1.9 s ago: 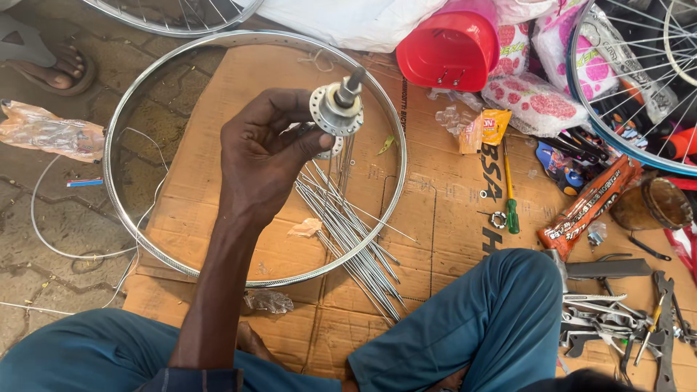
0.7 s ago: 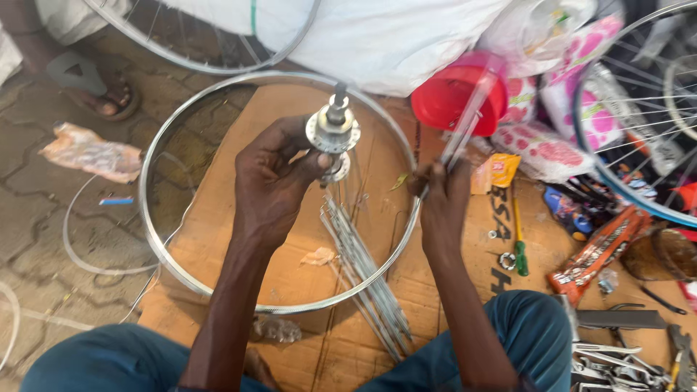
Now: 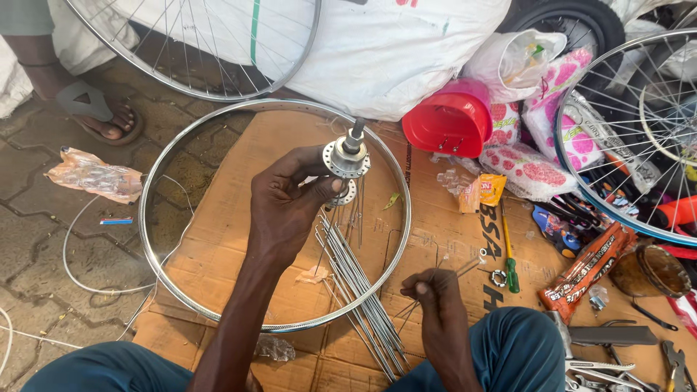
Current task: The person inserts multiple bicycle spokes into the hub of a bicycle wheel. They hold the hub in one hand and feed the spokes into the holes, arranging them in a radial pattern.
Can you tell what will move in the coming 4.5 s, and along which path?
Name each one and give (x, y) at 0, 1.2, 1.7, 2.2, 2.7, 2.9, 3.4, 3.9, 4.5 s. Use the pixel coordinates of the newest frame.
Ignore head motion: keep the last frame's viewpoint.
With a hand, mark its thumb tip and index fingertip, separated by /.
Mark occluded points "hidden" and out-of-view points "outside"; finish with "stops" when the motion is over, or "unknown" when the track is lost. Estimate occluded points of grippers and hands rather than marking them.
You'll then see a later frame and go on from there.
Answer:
silver bicycle wheel hub: (345, 163) (357, 156) (356, 159) (356, 161) (358, 163) (356, 163) (340, 160) stops
small bunch of steel spokes: (441, 285) (529, 123) (528, 112) (467, 138) (508, 122) (407, 184) hidden hidden hidden
steel spoke: hidden hidden hidden hidden hidden hidden hidden (382, 211) (524, 156)
left hand: (342, 186)/(338, 152) (353, 177)/(354, 152) (350, 178)/(351, 151) (349, 181)/(354, 146) (352, 181)/(357, 151) (346, 182)/(354, 149) (329, 172)/(337, 143) (328, 176)/(336, 145) (329, 178)/(340, 151)
right hand: (416, 286)/(412, 282) (444, 149)/(466, 125) (444, 140)/(459, 123) (435, 144)/(439, 135) (432, 143)/(442, 126) (403, 208)/(405, 183) (351, 255)/(349, 248) (389, 195)/(389, 196) (472, 174)/(483, 163)

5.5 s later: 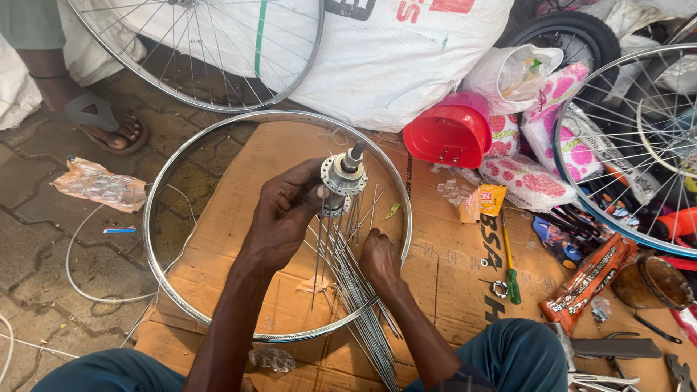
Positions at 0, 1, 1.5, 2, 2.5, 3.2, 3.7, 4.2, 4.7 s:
silver bicycle wheel hub: (341, 180) (352, 184) (353, 188) (341, 172) (337, 183) (286, 157) (279, 151) (279, 154) (276, 157)
bare silver wheel rim: (278, 225) (278, 225) (278, 225) (278, 225) (278, 225) (277, 223) (321, 270) (332, 272) (333, 273)
steel spoke: (372, 216) (505, 130) hidden hidden hidden hidden hidden hidden hidden
left hand: (329, 187)/(339, 163) (335, 189)/(350, 168) (338, 196)/(352, 170) (330, 186)/(339, 157) (323, 189)/(337, 169) (292, 183)/(291, 154) (291, 172)/(281, 148) (293, 170)/(279, 148) (288, 175)/(279, 151)
right hand: (364, 250)/(372, 242) (397, 184)/(414, 172) (341, 262)/(359, 189) (326, 295)/(310, 241) (361, 313)/(344, 289) (376, 307)/(368, 281) (430, 381)/(423, 372) (396, 367)/(404, 370) (365, 237)/(368, 237)

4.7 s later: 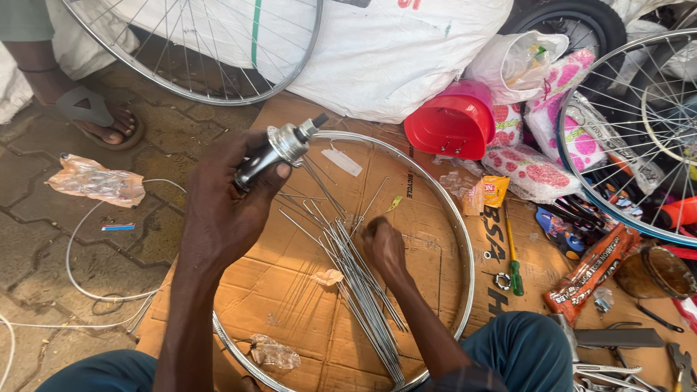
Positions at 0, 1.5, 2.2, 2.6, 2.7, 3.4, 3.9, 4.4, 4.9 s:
silver bicycle wheel hub: (277, 151) (315, 181) (338, 187) (336, 191) (334, 188) (352, 194) (356, 195) (359, 198) (365, 204)
bunch of steel spokes: hidden (448, 258) (455, 258) (453, 243) (460, 233) (493, 166) (556, 129) (550, 124) (457, 149)
left hand: (289, 170)/(279, 145) (311, 196)/(319, 161) (332, 197)/(345, 176) (334, 202)/(342, 178) (330, 200)/(341, 176) (346, 203)/(361, 187) (349, 203)/(363, 185) (352, 209)/(367, 189) (360, 215)/(371, 199)
right hand: (366, 230)/(369, 229) (446, 246)/(445, 238) (445, 253)/(437, 245) (443, 240)/(442, 224) (444, 238)/(439, 222) (451, 177)/(458, 148) (492, 152)/(502, 124) (502, 139)/(523, 105) (459, 195)/(451, 171)

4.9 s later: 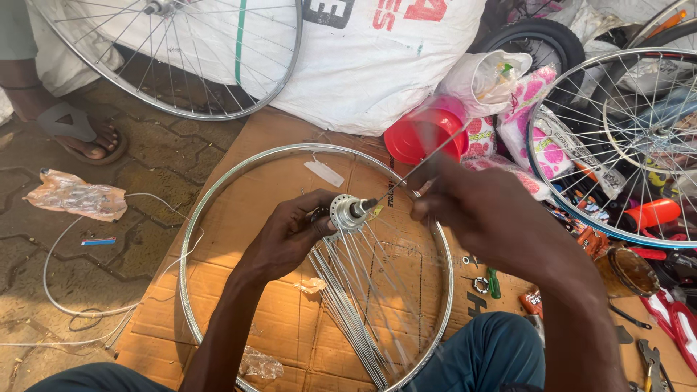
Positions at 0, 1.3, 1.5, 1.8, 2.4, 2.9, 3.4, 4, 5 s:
silver bicycle wheel hub: (345, 212) (346, 216) (344, 213) (345, 213) (334, 201) (341, 206) (330, 194) (290, 172) (305, 181)
bunch of steel spokes: (427, 158) (484, 142) (483, 144) (433, 161) (491, 160) (492, 158) hidden hidden hidden
bunch of steel spokes: hidden hidden hidden hidden hidden hidden hidden (330, 263) (421, 301)
left hand: (340, 223)/(351, 208) (340, 229)/(350, 214) (340, 226)/(348, 211) (339, 226)/(346, 210) (333, 220)/(331, 195) (333, 223)/(337, 202) (324, 212)/(322, 189) (284, 182)/(285, 165) (306, 199)/(282, 184)
right hand: (431, 201)/(422, 178) (447, 166)/(450, 137) (441, 163)/(445, 136) (429, 220)/(421, 205) (459, 166)/(477, 148) (453, 171)/(467, 147) (373, 265)/(372, 251) (328, 271)/(327, 263) (409, 294)/(406, 278)

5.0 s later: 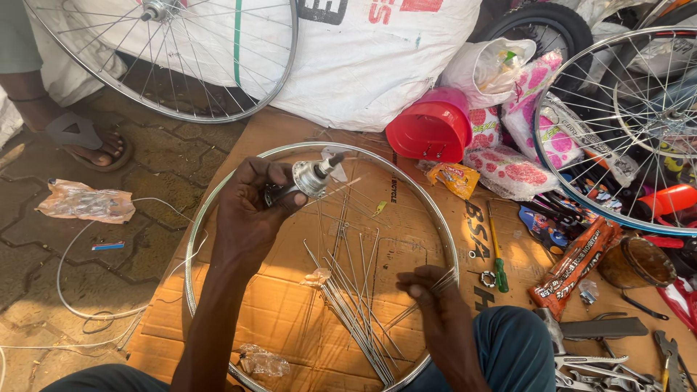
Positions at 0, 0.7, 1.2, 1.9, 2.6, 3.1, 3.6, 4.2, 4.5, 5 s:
silver bicycle wheel hub: (305, 181) (328, 189) (336, 193) (336, 194) (335, 191) (338, 193) (342, 191) (338, 191) (344, 195) (347, 199)
bunch of steel spokes: (427, 296) (468, 189) (401, 186) (455, 184) (383, 249) (561, 198) (502, 200) (418, 202) (515, 184) (493, 187)
left hand: (306, 198)/(282, 184) (325, 207)/(295, 191) (331, 211)/(302, 196) (332, 209)/(299, 195) (330, 206)/(301, 194) (327, 201)/(306, 190) (330, 197)/(312, 195) (326, 196)/(307, 194) (332, 202)/(313, 199) (335, 206)/(315, 202)
right hand: (414, 289)/(412, 274) (432, 195)/(445, 171) (395, 222)/(395, 207) (431, 178)/(449, 162) (374, 258)/(380, 253) (570, 182)/(594, 169) (446, 195)/(469, 191) (423, 217)/(427, 202) (493, 163)/(517, 153) (453, 176)/(469, 166)

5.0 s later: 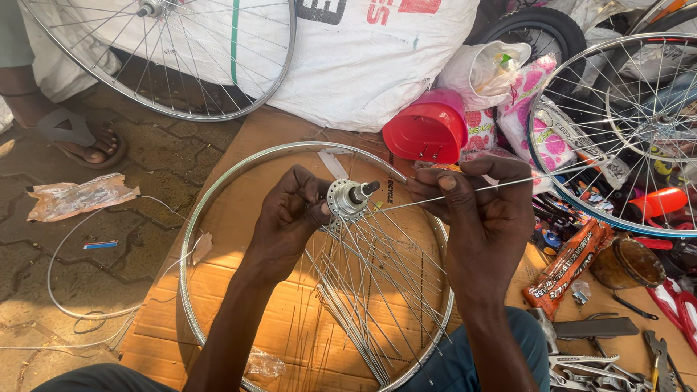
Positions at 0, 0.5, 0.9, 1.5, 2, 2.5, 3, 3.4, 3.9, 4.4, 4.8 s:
silver bicycle wheel hub: (344, 198) (344, 200) (349, 207) (338, 196) (327, 191) (309, 180) (326, 185) (339, 189) (340, 190) (338, 192) (343, 209)
pair of steel spokes: hidden hidden hidden hidden hidden (382, 276) (544, 202) (506, 208) (498, 196) (423, 248) (403, 255)
left hand: (332, 205)/(312, 201) (334, 207)/(311, 196) (341, 219)/(318, 206) (330, 209)/(313, 193) (316, 201)/(318, 178) (300, 191)/(294, 166) (316, 194)/(313, 172) (330, 199)/(325, 179) (331, 198)/(326, 179) (329, 203)/(326, 181) (332, 217)/(334, 191)
right hand: (451, 176)/(466, 166) (397, 214)/(410, 191) (362, 269)/(364, 242) (365, 231)/(370, 228) (409, 242)/(413, 246) (380, 262)/(382, 254) (567, 202)/(594, 192) (461, 200)/(491, 194) (468, 192)/(490, 186) (440, 221)/(435, 223) (398, 245)/(397, 250)

